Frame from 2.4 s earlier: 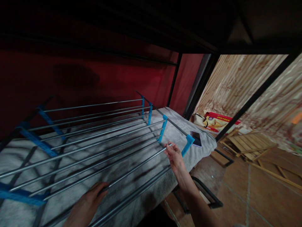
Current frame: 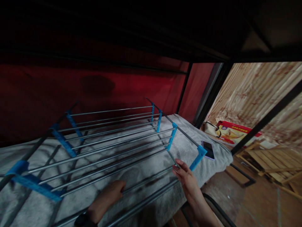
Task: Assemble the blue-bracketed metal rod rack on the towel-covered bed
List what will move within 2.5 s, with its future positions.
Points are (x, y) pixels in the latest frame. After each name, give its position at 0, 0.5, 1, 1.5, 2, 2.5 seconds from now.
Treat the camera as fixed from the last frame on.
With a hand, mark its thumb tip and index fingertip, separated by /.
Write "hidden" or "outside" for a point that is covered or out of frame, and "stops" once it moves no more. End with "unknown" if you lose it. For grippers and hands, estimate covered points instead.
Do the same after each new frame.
silver metal rod: (130, 189) (124, 191) (125, 191) (126, 181) (131, 193) (134, 197)
left hand: (117, 196)/(121, 194) (127, 194)/(133, 191) (131, 189)/(137, 190) (125, 183)/(134, 175) (124, 202)/(139, 187) (127, 209)/(141, 192)
right hand: (178, 167)/(178, 162) (209, 165)/(216, 155) (198, 157)/(199, 152) (198, 157)/(200, 150) (187, 177)/(187, 174) (186, 169)/(186, 167)

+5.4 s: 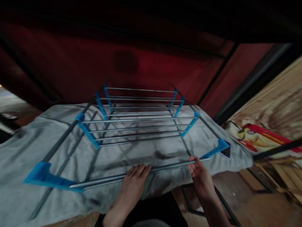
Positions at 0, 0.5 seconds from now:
silver metal rod: (144, 172) (153, 169)

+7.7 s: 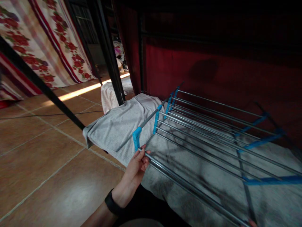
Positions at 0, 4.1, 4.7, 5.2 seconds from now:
silver metal rod: (189, 185) (193, 185) (197, 186) (200, 194)

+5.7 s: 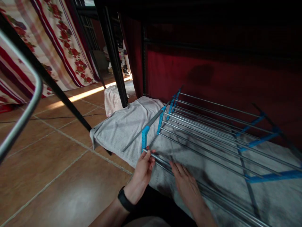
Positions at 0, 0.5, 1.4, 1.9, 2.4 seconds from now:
silver metal rod: (194, 182) (193, 178) (193, 172) (199, 176) (197, 175)
left hand: (152, 150)/(150, 149) (143, 150)/(141, 145) unknown
right hand: (180, 177)/(170, 163) (184, 176)/(172, 161) (174, 167)/(172, 157) (177, 165)/(174, 162) (177, 168)/(171, 158)

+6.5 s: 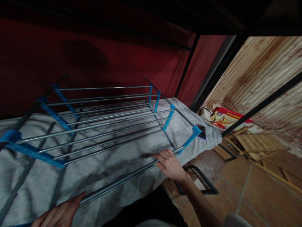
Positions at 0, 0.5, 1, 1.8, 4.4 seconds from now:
silver metal rod: (125, 178) (124, 179) (119, 183) (129, 181) (120, 181)
right hand: (155, 164)/(153, 157) (156, 165)/(152, 159) (152, 168)/(147, 164) (144, 177)/(136, 172) unknown

